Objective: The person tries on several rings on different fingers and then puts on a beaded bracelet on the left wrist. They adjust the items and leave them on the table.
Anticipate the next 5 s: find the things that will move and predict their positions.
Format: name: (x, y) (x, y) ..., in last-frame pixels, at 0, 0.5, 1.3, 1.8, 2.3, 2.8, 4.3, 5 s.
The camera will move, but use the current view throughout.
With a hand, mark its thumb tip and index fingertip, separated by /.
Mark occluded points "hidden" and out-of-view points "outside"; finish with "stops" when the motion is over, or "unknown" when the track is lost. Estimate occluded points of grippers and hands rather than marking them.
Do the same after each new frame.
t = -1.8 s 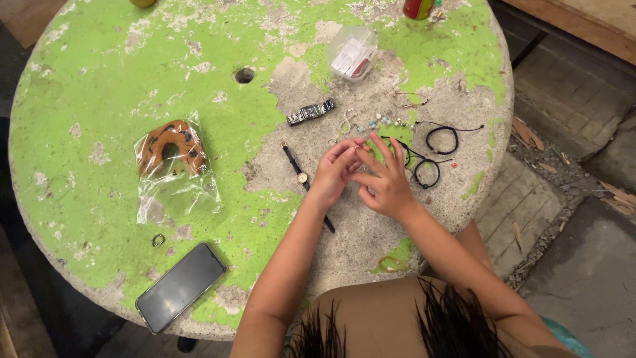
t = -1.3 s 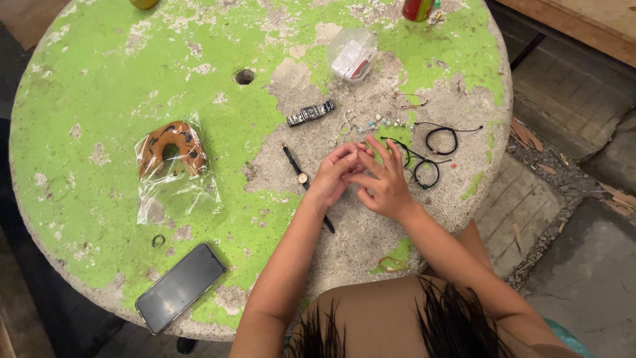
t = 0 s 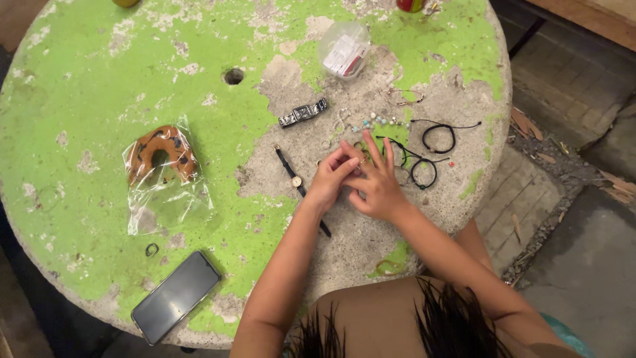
thin gold ring: (362, 163) (364, 164) (368, 170) (371, 172) (375, 175) (374, 172) (364, 177) (368, 180)
left hand: (357, 160)/(361, 152) (359, 166)/(362, 159) (363, 170)/(364, 157) (366, 174)/(367, 162) (371, 179)/(373, 172) (349, 155)/(353, 145) (359, 187)/(371, 176) (358, 184)/(373, 174)
right hand: (352, 192)/(344, 183) (353, 192)/(343, 181) (354, 186)/(344, 186) (356, 185)/(346, 179) (356, 182)/(346, 171) (347, 182)/(343, 155) (356, 218)/(335, 200) (359, 221)/(336, 206)

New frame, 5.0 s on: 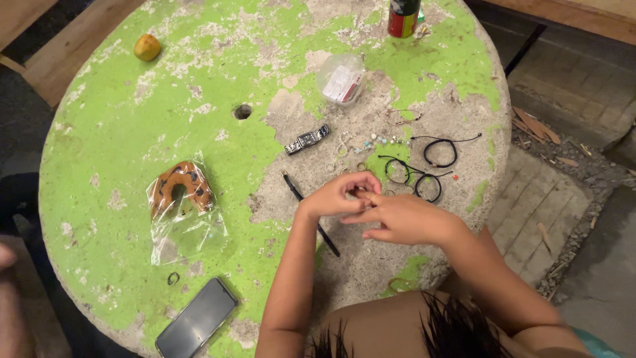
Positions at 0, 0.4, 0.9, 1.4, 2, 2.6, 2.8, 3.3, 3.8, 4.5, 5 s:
thin gold ring: (372, 200) (367, 204) (368, 201) (369, 198) (373, 197) (361, 200) (358, 200) (361, 201) (373, 190) stops
left hand: (363, 205)/(376, 194) (370, 213)/(367, 199) (367, 211)/(364, 195) (368, 204)/(371, 190) (368, 195)/(377, 178) (355, 190)/(362, 193) (352, 194)/(359, 191) (356, 194)/(362, 191) (369, 202)/(379, 186) (367, 194)/(375, 183) (372, 195)/(380, 185)
right hand: (365, 242)/(342, 228) (363, 246)/(341, 238) (365, 245)/(343, 236) (367, 240)/(345, 229) (365, 232)/(361, 218) (356, 235)/(337, 229) (359, 232)/(337, 226) (361, 232)/(341, 227) (367, 240)/(351, 225) (364, 241)/(352, 219) (372, 233)/(358, 221)

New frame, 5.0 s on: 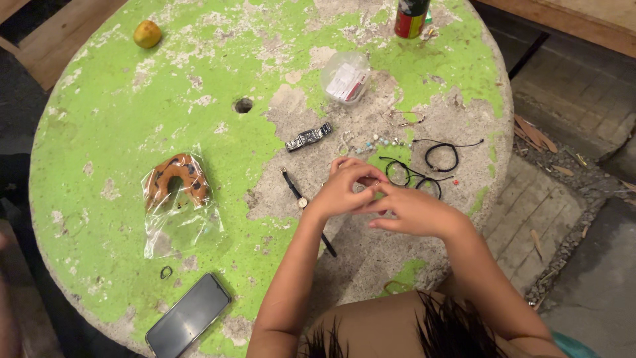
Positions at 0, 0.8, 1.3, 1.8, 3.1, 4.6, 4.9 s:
thin gold ring: (379, 185) (371, 186) (367, 183) (362, 180) hidden (329, 182) (329, 182)
left hand: (375, 191)/(382, 182) (368, 194)/(374, 185) (362, 188)/(369, 178) (361, 185)/(366, 175) (324, 179)/(326, 167) (319, 180)/(327, 173) (313, 175)/(321, 167)
right hand: (373, 229)/(359, 217) (368, 234)/(349, 219) (367, 231)/(348, 212) (363, 229)/(344, 205) (406, 181)/(397, 169) (442, 184)/(436, 178) (458, 179)/(449, 176)

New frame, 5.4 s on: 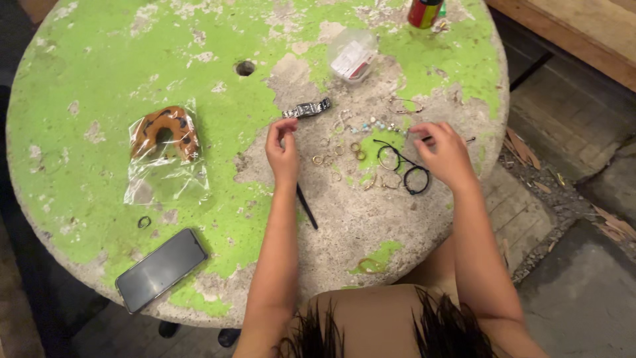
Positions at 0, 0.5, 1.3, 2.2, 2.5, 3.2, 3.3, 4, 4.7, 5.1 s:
blue and white beaded bracelet: (376, 124) (376, 124) (365, 127) (351, 172) (341, 179) (363, 185) (363, 179) (366, 180) (371, 181) (380, 190)
left hand: (289, 130)/(294, 122) (287, 128)/(292, 120) (289, 126)/(294, 120) (355, 157)/(364, 142) (387, 154)/(391, 140) (440, 225)/(442, 233) (443, 216)/(444, 225) (382, 99)/(390, 106) (409, 161)/(406, 163) (421, 193)/(419, 189)
right hand: (417, 144)/(414, 131) (372, 120)/(364, 109) (366, 134)/(367, 128) (340, 150)/(338, 145) (328, 156)/(323, 149) (373, 162)/(350, 168) (396, 173)/(366, 170) (401, 141)/(397, 127) (379, 176)/(340, 156) (376, 179)/(345, 174)

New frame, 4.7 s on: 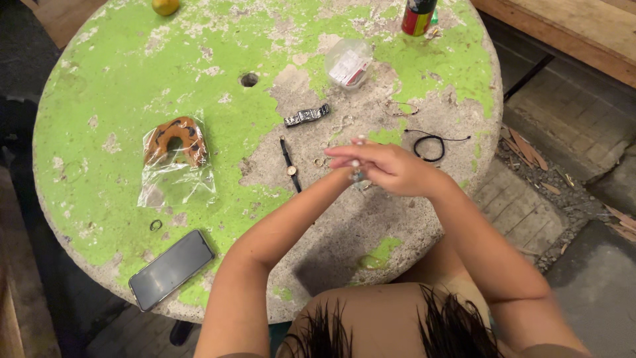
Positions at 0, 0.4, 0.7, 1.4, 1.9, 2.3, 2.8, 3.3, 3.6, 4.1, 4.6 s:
blue and white beaded bracelet: (357, 173) (366, 182) (368, 181) (376, 170) (367, 153) (362, 150) (361, 148) stops
left hand: (403, 159)/(401, 162) (414, 189)/(413, 186) (421, 188)/(419, 190) (455, 197)/(457, 199) (453, 135)/(456, 137) (444, 129)/(444, 133) (447, 127)/(446, 132) (449, 124)/(447, 131) (449, 124)/(447, 129) (432, 105)/(435, 109) (427, 96)/(432, 103)
right hand: (366, 170)/(328, 151) (364, 172)/(334, 169) (368, 162)/(349, 161) (398, 161)/(383, 161) (381, 173)/(377, 165) (382, 173)/(377, 163) (382, 169)/(384, 163) (386, 165)/(388, 162) (391, 159)/(393, 151) (388, 154)/(393, 152) (380, 155)/(388, 149)

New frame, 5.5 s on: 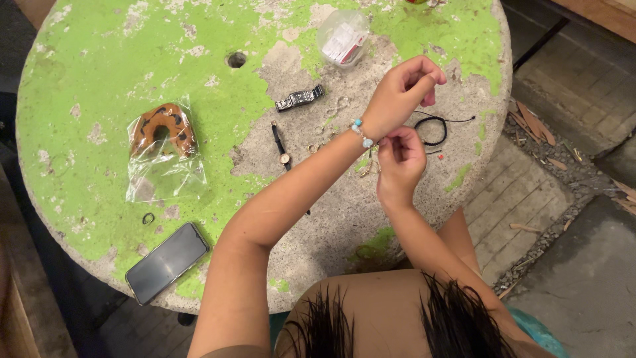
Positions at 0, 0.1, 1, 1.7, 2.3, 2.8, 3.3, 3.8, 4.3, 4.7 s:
left hand: (435, 78)/(437, 82) (434, 76)/(438, 81) (424, 75)/(431, 80) (411, 65)/(420, 71) (410, 63)/(419, 68) (412, 63)/(420, 68) (418, 67)/(426, 72) (407, 62)/(416, 66) stops

